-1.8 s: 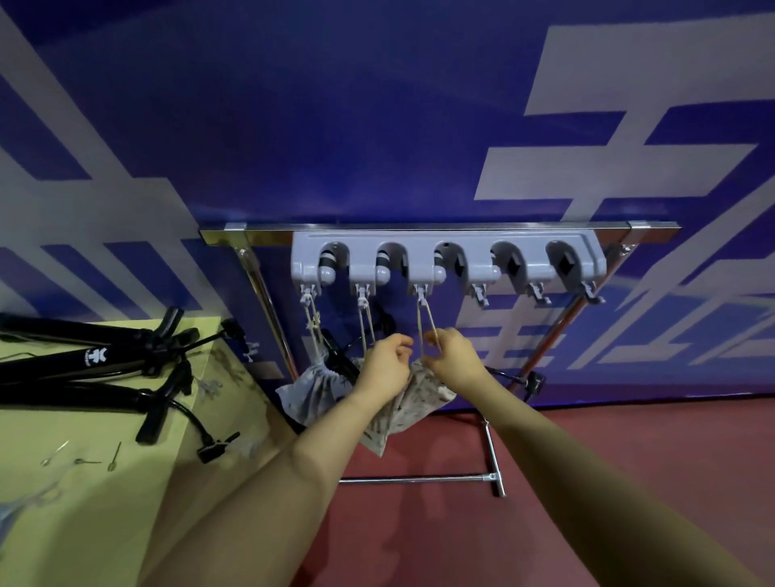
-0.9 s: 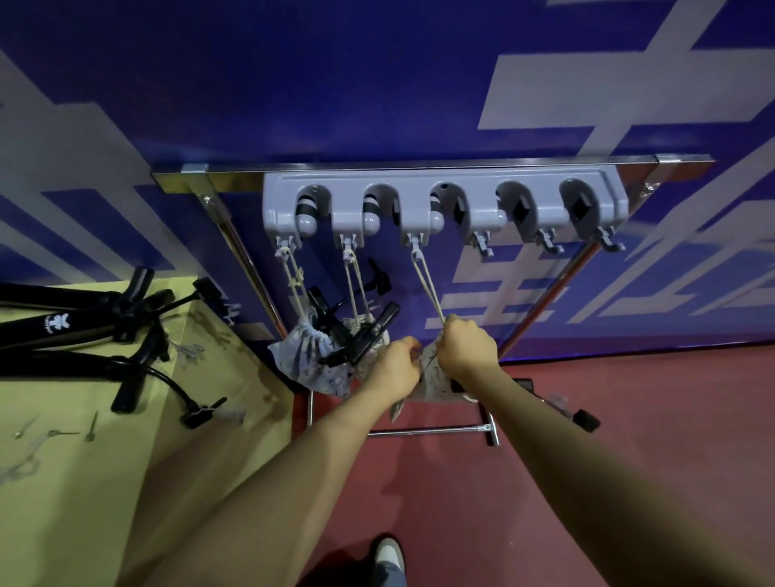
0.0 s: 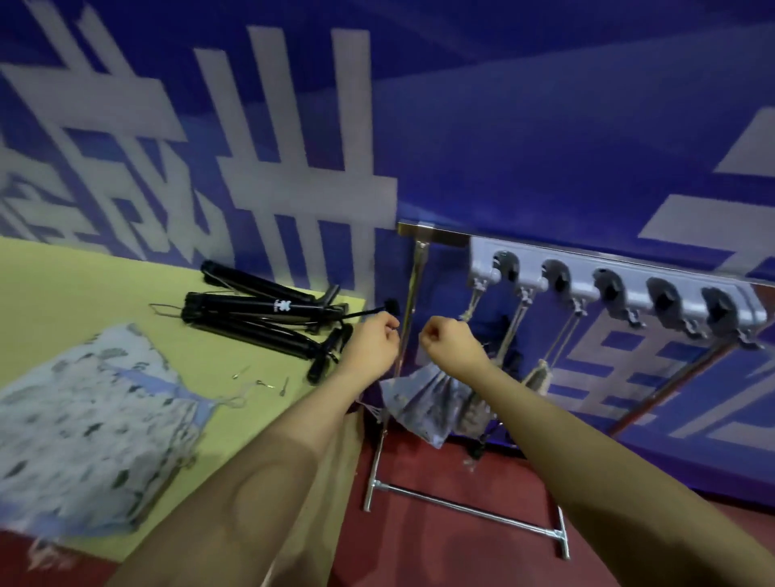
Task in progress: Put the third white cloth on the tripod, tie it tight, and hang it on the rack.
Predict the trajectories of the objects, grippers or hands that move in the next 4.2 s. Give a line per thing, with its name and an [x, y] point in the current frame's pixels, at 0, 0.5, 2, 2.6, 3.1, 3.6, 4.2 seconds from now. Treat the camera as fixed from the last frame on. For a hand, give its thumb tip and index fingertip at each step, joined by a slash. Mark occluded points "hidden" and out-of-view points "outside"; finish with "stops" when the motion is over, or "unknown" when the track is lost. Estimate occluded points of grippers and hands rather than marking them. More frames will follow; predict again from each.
white animal-print drawstring bag: [91, 442] [91, 442] [163, 420] [151, 416] [150, 409] [176, 375] [193, 384]
small metal inflation needle: [285, 386] hidden hidden [296, 381] [208, 344] hidden hidden
left hand: [389, 328]/[396, 327] [187, 382]/[195, 378] [127, 386]/[151, 341] [170, 361]/[183, 328] [133, 354]/[159, 314] [53, 296]/[83, 258] [73, 311]/[97, 273]
right hand: [425, 334]/[426, 346] [230, 372]/[224, 377] [189, 351]/[188, 363] [294, 389]/[301, 381] [200, 353]/[201, 353] [100, 320]/[111, 317] [145, 304]/[137, 281]

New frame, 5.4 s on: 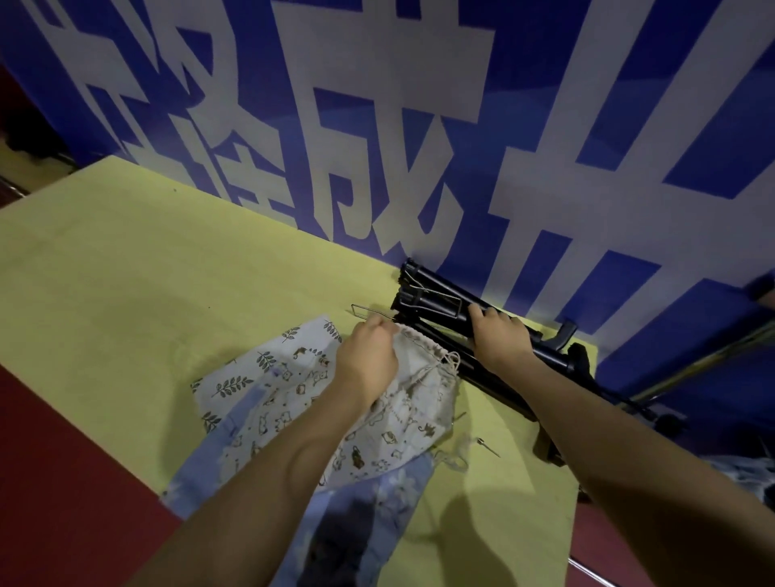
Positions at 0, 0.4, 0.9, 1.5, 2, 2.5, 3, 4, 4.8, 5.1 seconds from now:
white animal-print drawstring bag: [369, 418] [368, 422] [353, 439] [353, 461] [364, 449] [356, 447] [357, 444] [297, 445] [308, 464] [288, 487]
black hand pump with white logo: [503, 335] [491, 327] [488, 412] [486, 431] [471, 397] [434, 353] [392, 328] [304, 360] [347, 377] [353, 415]
left hand: [376, 340]/[394, 320] [361, 324]/[364, 309] [327, 343]/[352, 328] [387, 402]/[401, 347] [394, 379]/[395, 342] [379, 374]/[366, 349] [377, 364]/[351, 353] [311, 313]/[298, 244] [361, 314]/[366, 274] [395, 298]/[373, 336]
right hand: [476, 337]/[474, 312] [457, 313]/[463, 279] [454, 405]/[456, 367] [442, 404]/[436, 377] [425, 389]/[427, 365] [417, 392]/[440, 353] [430, 330]/[424, 345] [357, 337]/[375, 353] [457, 277]/[444, 291] [418, 203]/[407, 250]

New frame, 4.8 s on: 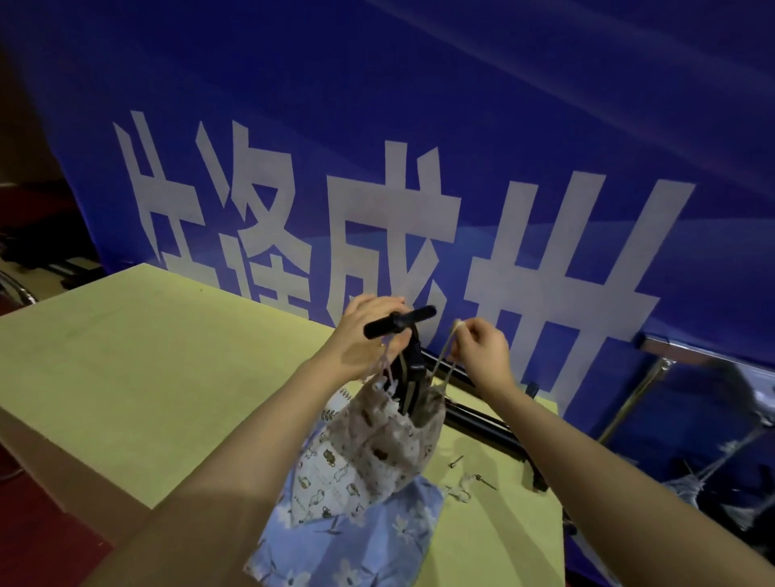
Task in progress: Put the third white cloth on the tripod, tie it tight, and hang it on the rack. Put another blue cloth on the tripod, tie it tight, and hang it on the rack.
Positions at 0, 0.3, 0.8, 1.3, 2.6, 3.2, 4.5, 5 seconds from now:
white animal-print drawstring bag: [366, 454] [362, 455] [375, 421] [437, 396] outside outside outside outside
black hand pump with white logo: [409, 363] [417, 379] [431, 364] [503, 324] outside outside outside outside
left hand: [409, 335]/[405, 317] [430, 323]/[414, 350] [429, 318]/[409, 294] [505, 276]/[471, 289] outside outside outside [616, 428]/[620, 433]
right hand: [458, 320]/[451, 330] [441, 272]/[437, 295] [444, 197]/[435, 226] [528, 108]/[521, 146] outside outside outside [668, 445]/[673, 462]

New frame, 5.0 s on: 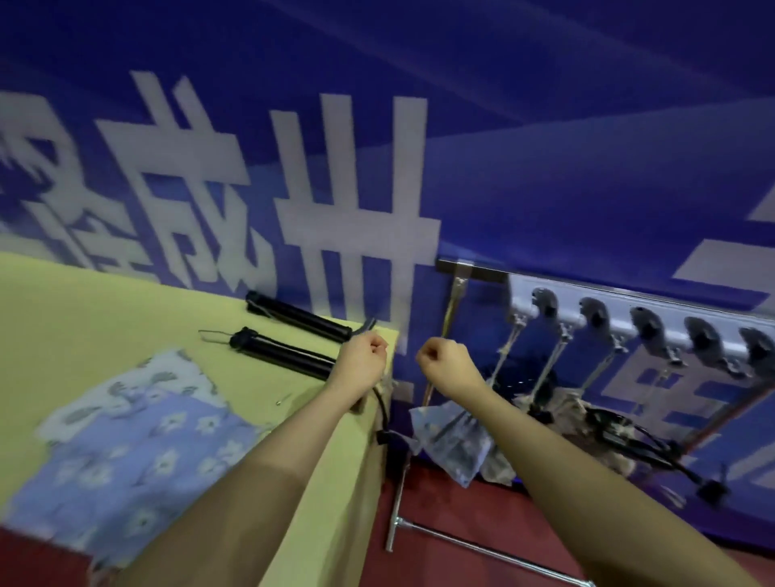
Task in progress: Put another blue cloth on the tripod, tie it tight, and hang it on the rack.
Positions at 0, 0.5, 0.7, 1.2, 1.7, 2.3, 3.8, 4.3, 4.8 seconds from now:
blue floral drawstring bag: [133, 472] [133, 472] [130, 469] [130, 463] [138, 447] [171, 398] [190, 412] [168, 387] [156, 390]
small metal inflation needle: [310, 411] [310, 411] [310, 411] [310, 411] [310, 411] [310, 411] [245, 347] hidden hidden
left hand: [381, 348]/[389, 352] [213, 406]/[226, 402] [206, 435]/[216, 435] [228, 447]/[215, 452] [164, 396]/[194, 378] [158, 366]/[189, 303] [211, 385]/[223, 331] [164, 345]/[175, 287] [169, 341]/[174, 283]
right hand: [427, 355]/[427, 369] [270, 410]/[260, 414] [261, 438]/[246, 436] [234, 413]/[238, 421] [229, 388]/[223, 390] [239, 315]/[233, 310] [254, 344]/[250, 344] [216, 293]/[214, 288] [188, 320]/[185, 311]

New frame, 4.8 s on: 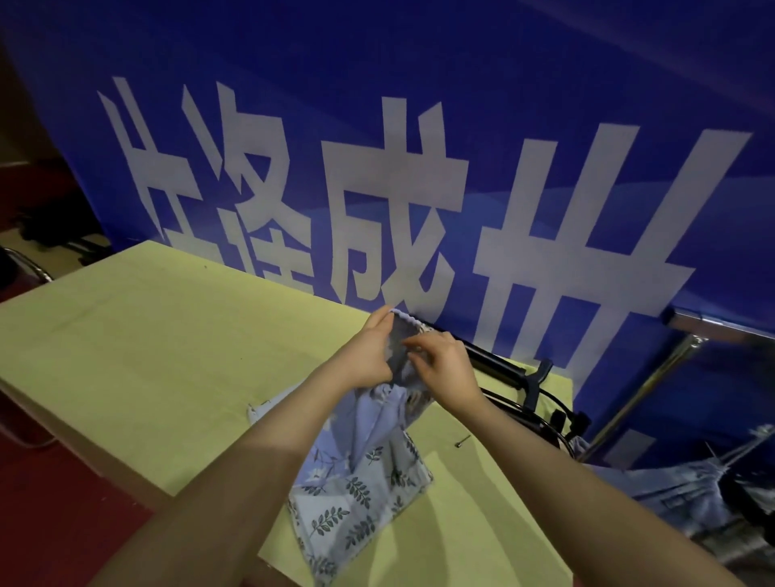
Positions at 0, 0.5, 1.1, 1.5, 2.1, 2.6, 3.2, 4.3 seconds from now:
blue floral drawstring bag: [363, 418] [392, 439] [386, 434] [398, 431] [404, 427] [400, 440] [353, 409] [399, 413]
black hand pump: [509, 411] [476, 390] [466, 379] [495, 370] [536, 392] [513, 430] [512, 417] [484, 288]
left hand: [390, 370]/[392, 308] [406, 393]/[413, 373] [408, 390]/[412, 376] [411, 384]/[420, 370] [401, 372]/[414, 373] [406, 378]/[420, 359] [414, 394]/[437, 355] [443, 334]/[416, 324]
right hand: [410, 350]/[402, 339] [469, 381]/[466, 366] [457, 390]/[467, 373] [471, 377]/[481, 351] [508, 394]/[519, 362] [485, 432]/[485, 407] [481, 410]/[473, 390] [436, 350]/[452, 374]

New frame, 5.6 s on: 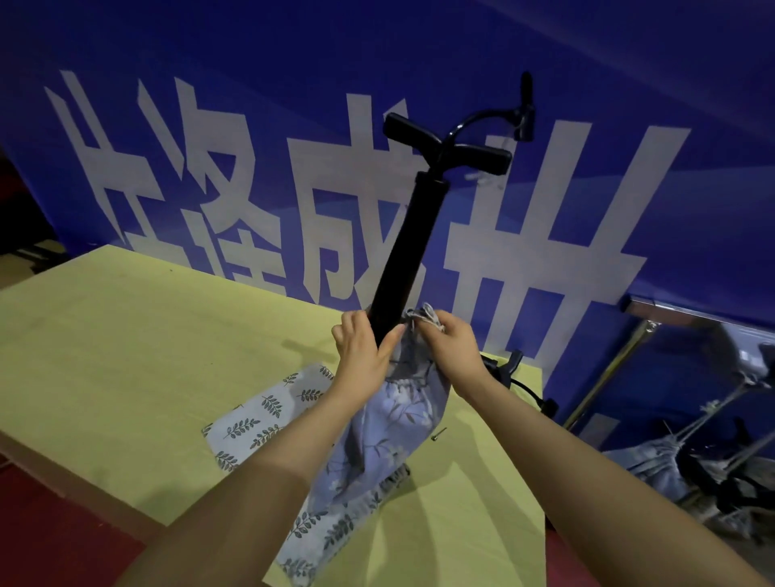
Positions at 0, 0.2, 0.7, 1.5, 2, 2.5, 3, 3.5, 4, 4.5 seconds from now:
blue floral drawstring bag: [385, 424] [389, 418] [386, 410] [394, 399] [384, 398] [373, 376] [355, 423] [362, 433] [380, 421] [375, 425]
black hand pump: [403, 260] [415, 269] [409, 264] [439, 316] [425, 321] [426, 293] [396, 339] [372, 352] [377, 347] [380, 350]
left hand: [397, 324]/[372, 327] [395, 327]/[372, 328] [387, 320]/[362, 323] [399, 312]/[389, 277] [344, 336]/[347, 327] [346, 263]/[362, 253] [387, 306]/[389, 258] [380, 313]/[362, 295] [385, 307]/[366, 294] [389, 304]/[367, 294]
right hand: [420, 317]/[414, 328] [419, 318]/[412, 313] [444, 345]/[431, 343] [407, 330]/[418, 316] [400, 328]/[411, 318] [396, 306]/[411, 298] [375, 372]/[385, 357] [424, 379]/[422, 361] [440, 370]/[419, 364] [416, 358]/[416, 359]

